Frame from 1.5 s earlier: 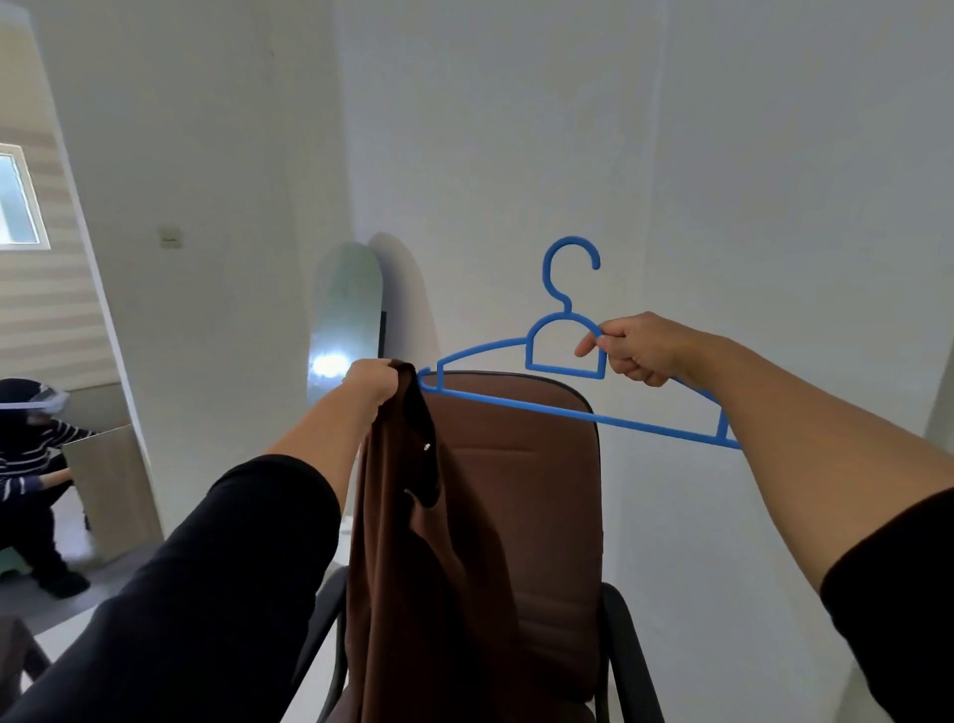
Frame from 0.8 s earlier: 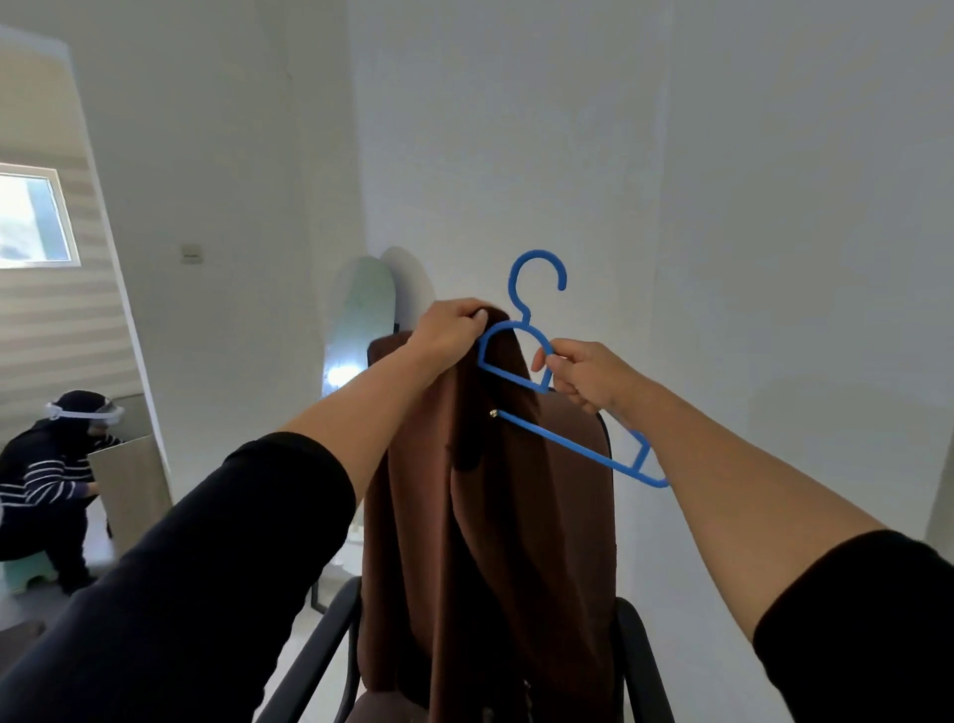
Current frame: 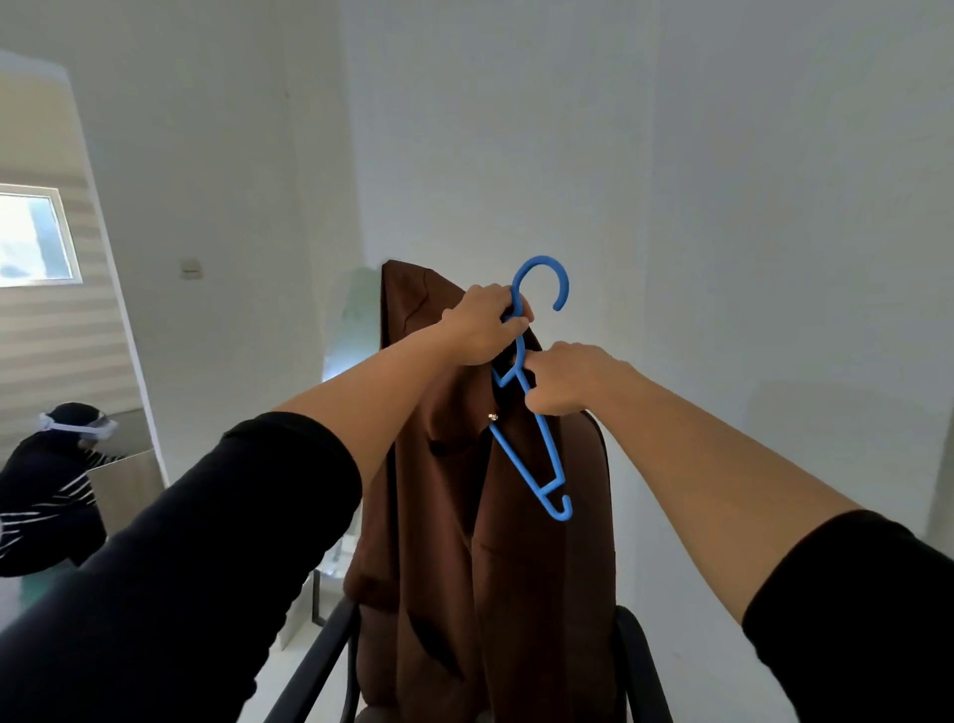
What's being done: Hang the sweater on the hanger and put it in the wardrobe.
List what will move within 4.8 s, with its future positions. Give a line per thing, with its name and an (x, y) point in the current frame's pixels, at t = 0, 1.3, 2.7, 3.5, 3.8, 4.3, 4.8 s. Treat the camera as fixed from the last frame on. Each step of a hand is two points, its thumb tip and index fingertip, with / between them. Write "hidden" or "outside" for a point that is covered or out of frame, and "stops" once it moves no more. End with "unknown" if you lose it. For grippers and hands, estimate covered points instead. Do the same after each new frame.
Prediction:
blue plastic hanger: (517, 380) (455, 309) (506, 360) (678, 340) outside hidden hidden
brown sweater: (462, 514) (455, 504) (523, 527) (629, 566) (866, 709) outside hidden
left hand: (523, 316)/(524, 325) (435, 259)/(432, 262) (516, 309)/(511, 313) (559, 337)/(571, 336) (767, 350)/(783, 341) outside outside
right hand: (533, 392)/(528, 372) (573, 342)/(597, 361) (574, 331)/(574, 358) (784, 331)/(773, 330) outside unknown

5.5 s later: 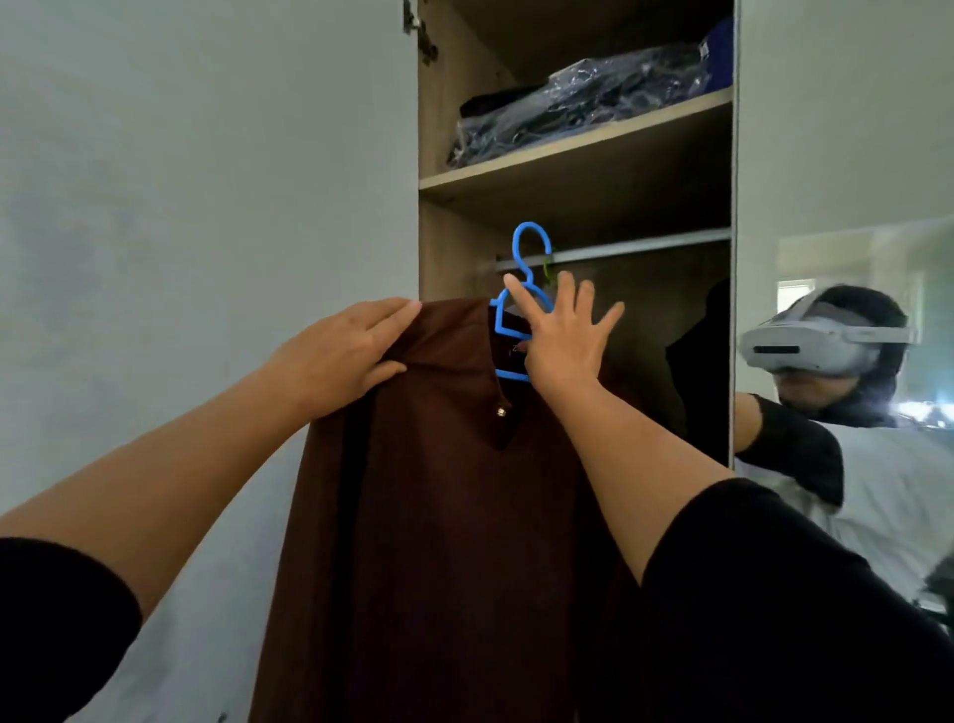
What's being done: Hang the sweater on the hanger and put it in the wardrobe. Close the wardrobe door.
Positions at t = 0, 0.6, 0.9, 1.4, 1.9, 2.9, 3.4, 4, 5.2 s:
blue plastic hanger: (517, 316) (574, 280) (586, 275) (592, 295) (607, 296) (607, 296) (607, 296) hidden hidden
brown sweater: (455, 529) (516, 434) (530, 407) (544, 435) (583, 463) (583, 463) (583, 463) hidden hidden
white wardrobe door: (216, 283) (216, 283) (216, 283) (216, 283) (216, 283) (239, 410) (403, 466) (589, 379) (709, 505)
left hand: (401, 362)/(413, 296) (505, 307)/(496, 263) (525, 307)/(520, 266) (527, 340)/(526, 302) (353, 340)/(351, 303) outside/(4, 233) (341, 372)/(319, 220) (700, 411)/(706, 333) outside
right hand: (528, 334)/(515, 265) (589, 298)/(580, 249) (595, 302)/(591, 257) (598, 322)/(595, 282) (440, 366)/(442, 325) outside (330, 708)/(315, 598) (701, 591)/(688, 501) outside

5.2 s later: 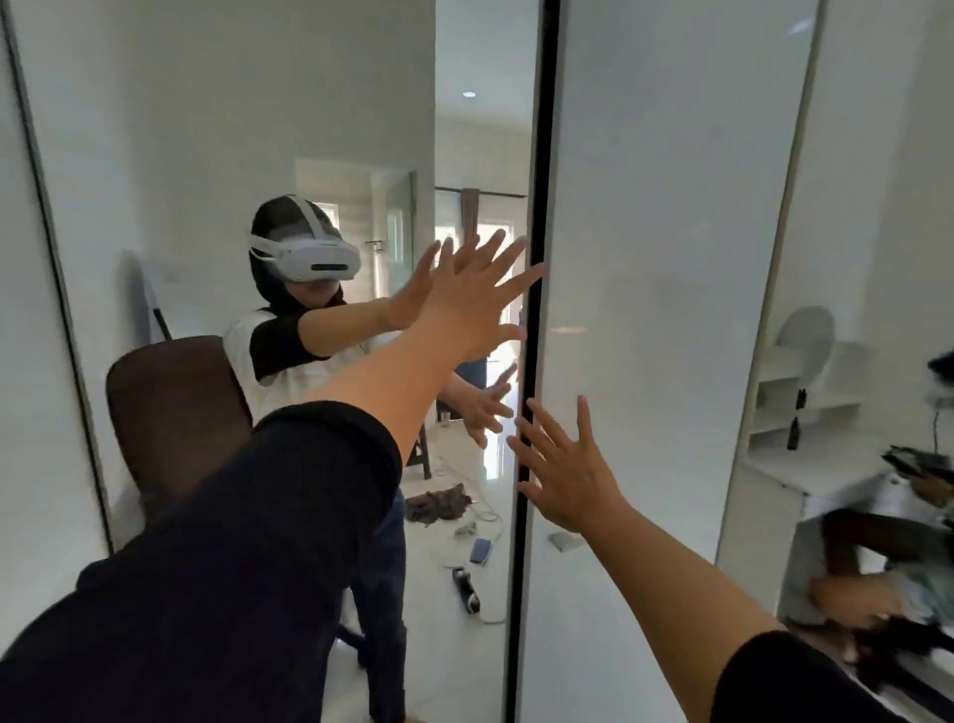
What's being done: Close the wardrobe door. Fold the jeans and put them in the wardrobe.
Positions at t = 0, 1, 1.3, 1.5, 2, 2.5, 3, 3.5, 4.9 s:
white wardrobe door: (656, 343) (795, 432) (940, 500) outside outside outside outside hidden hidden
left hand: (528, 327)/(542, 257) (775, 375)/(824, 279) outside outside outside outside (765, 470)/(754, 359) outside unknown
right hand: (510, 478)/(505, 426) (695, 558)/(725, 519) outside/(949, 553) outside outside outside outside (655, 546)/(624, 441) unknown

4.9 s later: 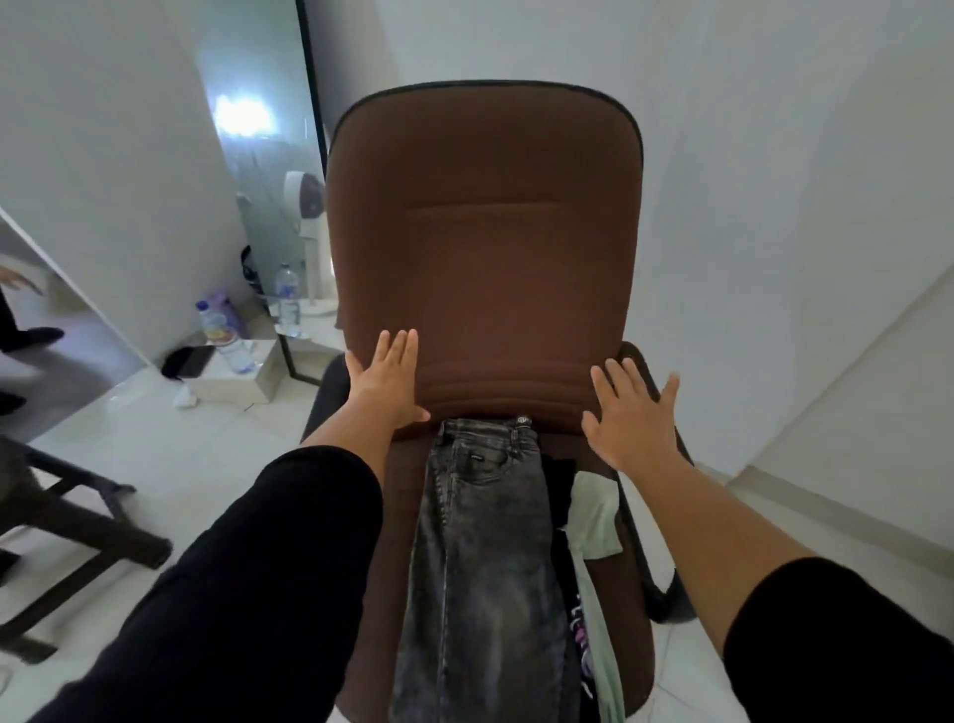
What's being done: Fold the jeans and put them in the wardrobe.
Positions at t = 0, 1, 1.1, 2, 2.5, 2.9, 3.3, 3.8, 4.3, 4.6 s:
dark grey jeans: (484, 574) (481, 554) (482, 557) outside hidden hidden hidden hidden hidden hidden
left hand: (428, 412)/(408, 328) (444, 457)/(433, 437) (444, 452)/(434, 436) (467, 432)/(499, 405) unknown
right hand: (586, 406)/(597, 362) (459, 466)/(477, 417) (465, 463)/(478, 418) (491, 399)/(505, 396) unknown

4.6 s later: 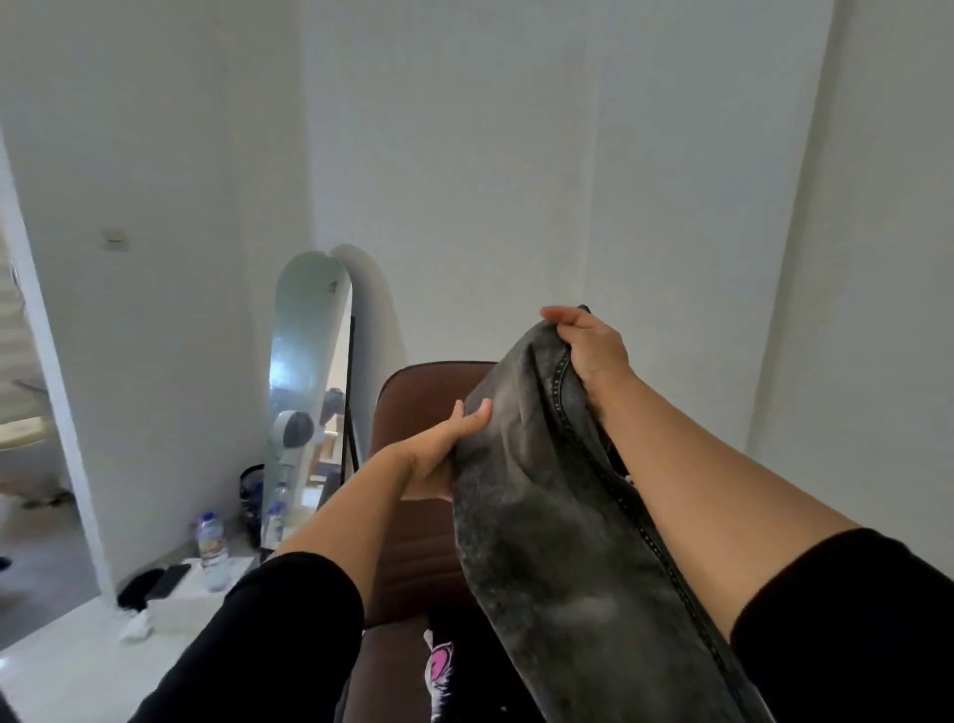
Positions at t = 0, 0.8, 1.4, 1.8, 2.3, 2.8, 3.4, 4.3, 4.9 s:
dark grey jeans: (574, 537) (502, 459) (536, 545) (581, 570) (605, 577) (600, 638) (541, 719) (494, 626) (480, 721)
left hand: (506, 408)/(469, 401) (536, 262)/(544, 227) (522, 303)/(500, 337) (485, 371)/(499, 359) (557, 358)/(540, 326) (557, 466)/(554, 409) (485, 539)/(498, 481) (457, 541)/(467, 523) (455, 722)/outside
right hand: (553, 331)/(538, 316) (601, 382)/(639, 313) (597, 365)/(580, 339) (598, 357)/(598, 352) (647, 418)/(650, 350) (646, 475)/(637, 423) (613, 552)/(602, 518) (536, 547)/(528, 524) outside

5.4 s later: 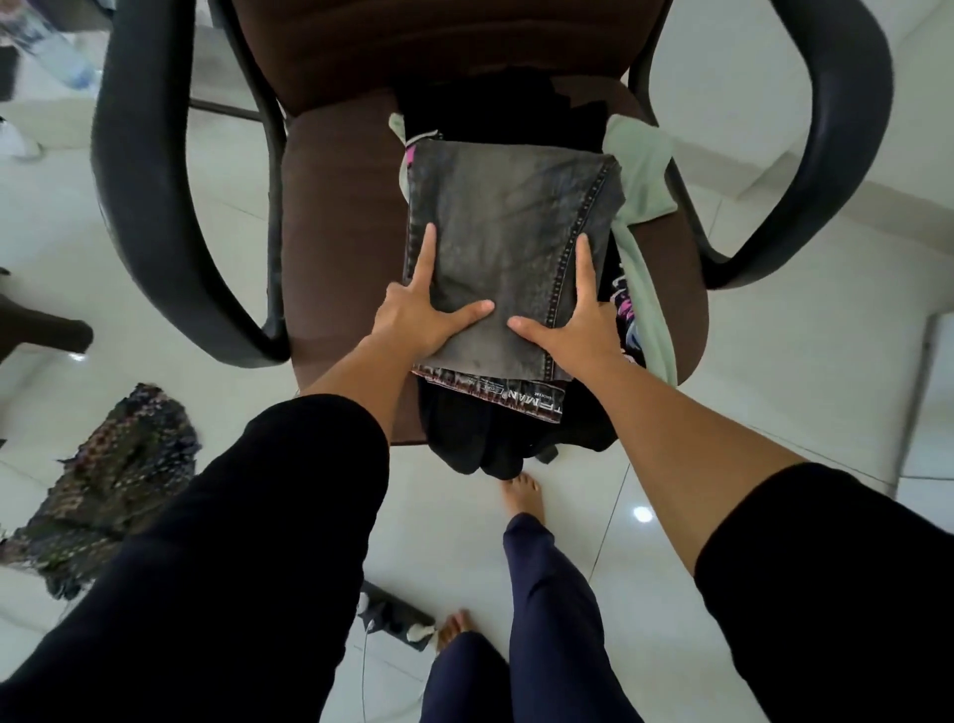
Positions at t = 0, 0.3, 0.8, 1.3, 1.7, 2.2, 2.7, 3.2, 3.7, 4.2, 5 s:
dark grey jeans: (507, 268) (510, 253) outside hidden hidden hidden hidden hidden outside outside outside
left hand: (494, 302)/(425, 223) (505, 269)/(433, 172) outside unknown
right hand: (508, 314)/(589, 233) (520, 277)/(612, 175) unknown

